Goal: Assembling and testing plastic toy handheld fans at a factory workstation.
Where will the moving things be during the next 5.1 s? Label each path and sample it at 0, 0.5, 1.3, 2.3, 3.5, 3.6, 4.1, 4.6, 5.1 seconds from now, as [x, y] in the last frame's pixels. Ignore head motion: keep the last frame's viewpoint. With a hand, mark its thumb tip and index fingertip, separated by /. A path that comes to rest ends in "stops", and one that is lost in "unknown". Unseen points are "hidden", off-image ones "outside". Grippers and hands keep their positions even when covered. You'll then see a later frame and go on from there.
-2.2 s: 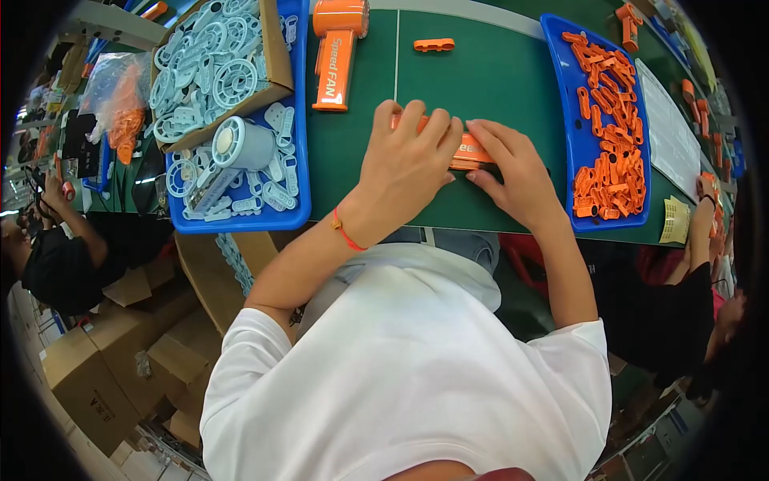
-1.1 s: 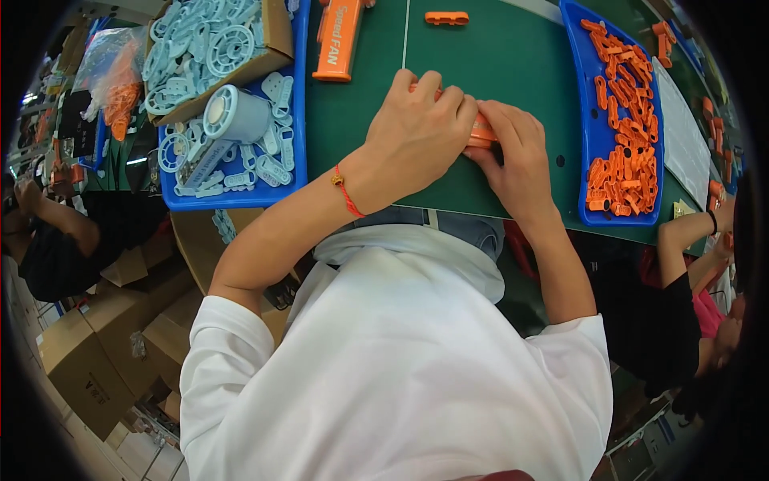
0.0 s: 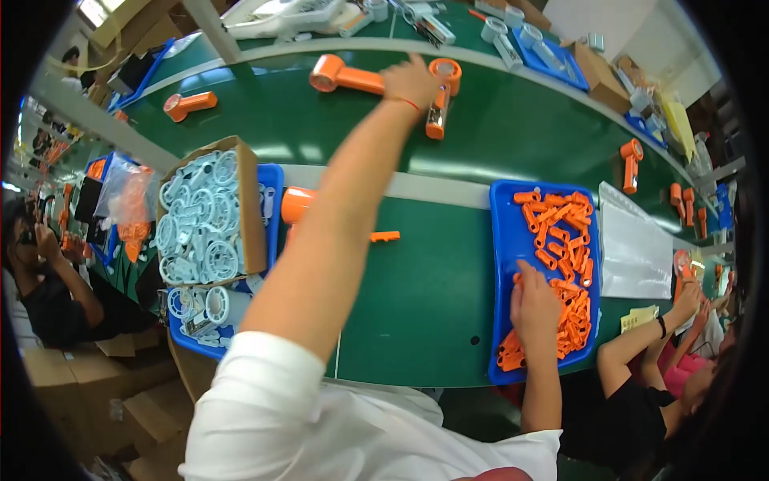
orange handheld fan: [346, 77] [354, 137] [376, 297] [405, 299] [416, 313] [415, 311] [424, 320] [463, 342] [391, 296]
small orange cover plate: [518, 279] [454, 306] [444, 318] [405, 333] [407, 345] [406, 341] [409, 355] hidden hidden
left hand: [444, 75]/[409, 59] [395, 58]/[396, 57] [378, 344]/[376, 314] [402, 349]/[380, 301] [397, 363]/[395, 328] [398, 363]/[395, 326] [400, 369]/[396, 328] [383, 339]/[368, 305] [398, 399]/[402, 400]
right hand: [520, 284]/[521, 269] [460, 303]/[460, 275] [441, 327]/[438, 309] [404, 332]/[413, 324] [401, 363]/[407, 297] [401, 357]/[407, 297] [397, 375]/[403, 299] [409, 341]/[425, 308] [393, 316]/[396, 286]

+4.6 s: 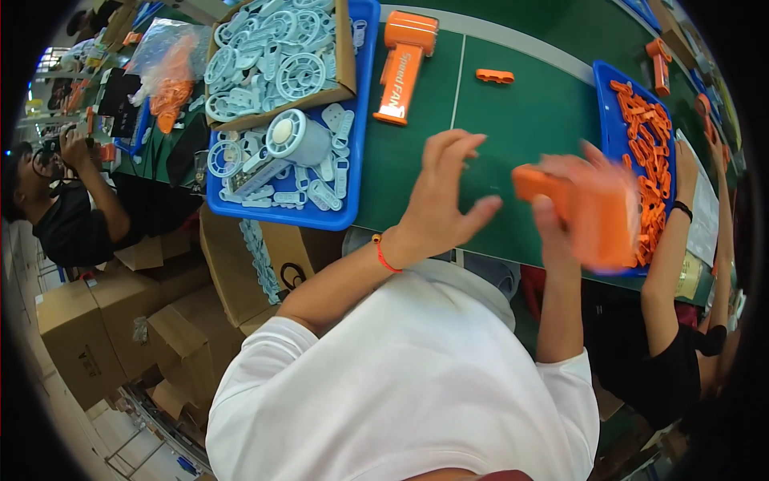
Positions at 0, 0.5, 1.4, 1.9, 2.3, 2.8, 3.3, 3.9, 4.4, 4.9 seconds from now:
orange handheld fan: [580, 207] [489, 157] [503, 177] [515, 142] [546, 94] [567, 3] [608, 31] stops
orange handheld fan: hidden hidden hidden hidden outside outside [502, 23] [498, 150] [518, 154] [517, 155]
small orange cover plate: hidden hidden hidden [527, 190] [540, 127] hidden hidden hidden hidden hidden
small orange cover plate: hidden hidden hidden hidden hidden [605, 188] [547, 180] [539, 193] [516, 193] [514, 192]
left hand: [492, 195]/[485, 144] [510, 273]/[520, 272] [502, 202]/[508, 167] [524, 210]/[505, 149] [564, 149]/[547, 120] [579, 1]/outside outside [497, 193]/[493, 151] [516, 229]/[492, 147] [508, 215]/[494, 152]
right hand: [528, 196]/[552, 154] [493, 179]/[503, 139] [514, 205]/[521, 171] [514, 209]/[532, 157] [628, 187]/[640, 168] [609, 197]/[611, 174] [551, 184]/[552, 167] [538, 198]/[543, 166] [520, 190]/[522, 180] [515, 189]/[523, 174]

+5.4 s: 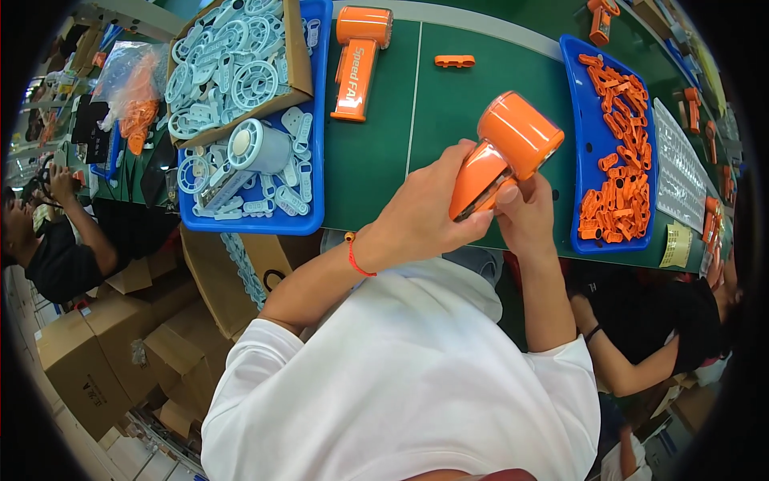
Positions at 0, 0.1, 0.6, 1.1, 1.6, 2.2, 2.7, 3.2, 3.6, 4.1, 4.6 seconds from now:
orange handheld fan: [505, 153] [499, 147] [501, 146] [538, 170] [455, 176] [467, 179] [500, 84] outside outside stops
orange handheld fan: hidden hidden hidden hidden hidden hidden hidden outside outside [450, 11] [445, 155]
small orange cover plate: [495, 195] [495, 189] [491, 181] [480, 187] [470, 193] [474, 155] [475, 121] [514, 27] outside hidden hidden
small orange cover plate: hidden hidden hidden hidden hidden hidden hidden hidden [595, 159] [508, 173] [493, 169]
left hand: [488, 218]/[473, 148] [486, 211]/[471, 145] [486, 210]/[477, 170] [443, 190]/[443, 181] [457, 200]/[465, 162] [470, 199]/[472, 160] [510, 142]/[492, 109] outside outside outside [457, 212]/[431, 144]
right hand: [508, 188]/[486, 146] [506, 184]/[490, 146] [498, 179]/[475, 140] [500, 156]/[515, 141] [476, 204]/[477, 150] [480, 198]/[475, 157] [513, 179]/[518, 130] [582, 177]/[579, 167] [592, 163]/[593, 151] [521, 188]/[511, 165] [492, 181]/[499, 157]

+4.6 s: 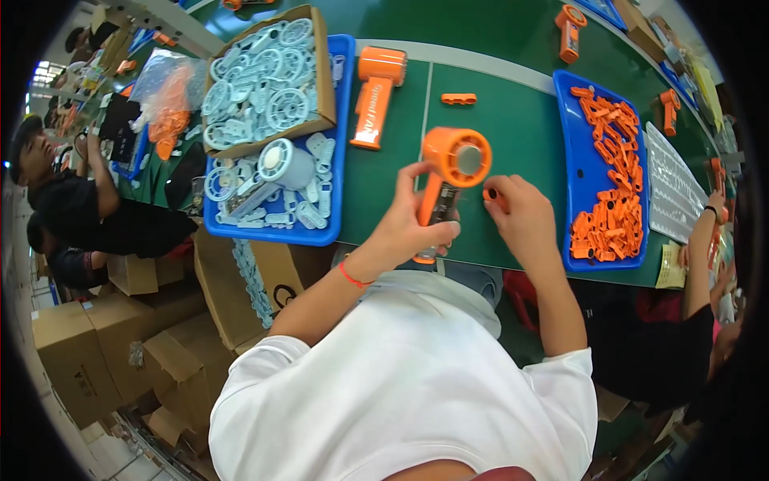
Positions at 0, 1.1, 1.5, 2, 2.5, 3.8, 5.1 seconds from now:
orange handheld fan: [447, 180] [482, 174] [496, 183] [537, 213] [477, 199] [479, 194] [507, 14]
small orange cover plate: [490, 194] [481, 210] [485, 218] [485, 220] [486, 222] hidden [508, 6]
left hand: [456, 229]/[436, 171] [479, 225]/[460, 166] [483, 233]/[478, 189] [455, 201]/[457, 180] [478, 225]/[492, 185] [474, 201]/[481, 183] outside
right hand: [489, 205]/[495, 183] [485, 200]/[490, 194] [506, 203]/[483, 167] [488, 207]/[509, 189] [488, 229]/[492, 179] [489, 220]/[498, 183] [575, 238]/[574, 225]

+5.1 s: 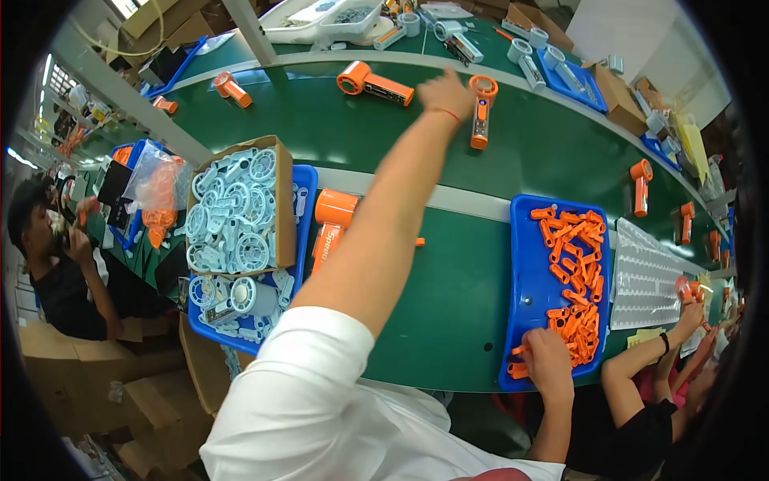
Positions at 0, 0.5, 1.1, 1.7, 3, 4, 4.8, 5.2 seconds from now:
orange handheld fan: [374, 84] [370, 146] [363, 306] [417, 315] [445, 339] [448, 336] [448, 347] [415, 329]
small orange cover plate: [520, 350] [490, 323] [447, 322] [425, 342] [435, 363] [437, 359] [428, 347] [425, 343]
left hand: [478, 88]/[440, 72] [409, 68]/[380, 64] [398, 357]/[386, 301] [422, 368]/[404, 298] [427, 378]/[432, 325] [432, 373]/[435, 323] [406, 410]/[398, 410] [407, 349]/[419, 321]
right hand: [524, 353]/[523, 342] [479, 330]/[485, 309] [452, 330]/[453, 309] [424, 347]/[431, 328] [431, 382]/[443, 316] [449, 376]/[446, 308] [422, 340]/[426, 322] [433, 352]/[433, 315]

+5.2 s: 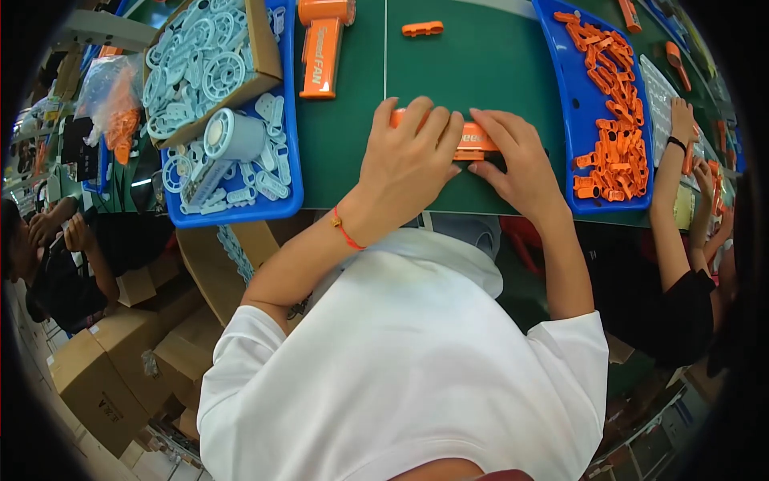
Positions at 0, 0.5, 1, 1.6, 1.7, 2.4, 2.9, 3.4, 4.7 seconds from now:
orange handheld fan: [454, 135] [453, 136] [490, 98] [528, 53] [557, 37] [533, 24] [511, 13] [488, 3] outside
orange handheld fan: hidden hidden hidden hidden hidden hidden outside outside [487, 60]
small orange cover plate: [469, 155] [468, 154] [499, 139] [521, 89] [547, 75] [522, 51] [504, 38] [489, 27] hidden
small orange cover plate: hidden hidden hidden hidden hidden [578, 156] [585, 142] hidden hidden
left hand: [446, 168]/[459, 120] [454, 151]/[455, 123] [449, 140]/[401, 73] [543, 116]/[516, 67] [563, 103]/[534, 39] [544, 66]/[514, 28] [533, 51]/[501, 23] [497, 33]/[472, 12] outside
right hand: [478, 172]/[472, 117] [475, 159]/[470, 117] [498, 146]/[494, 113] [582, 135]/[580, 108] [604, 177]/[598, 151] [583, 165]/[584, 151] [588, 152]/[587, 136] [584, 13]/[571, 0] [483, 148]/[513, 128]

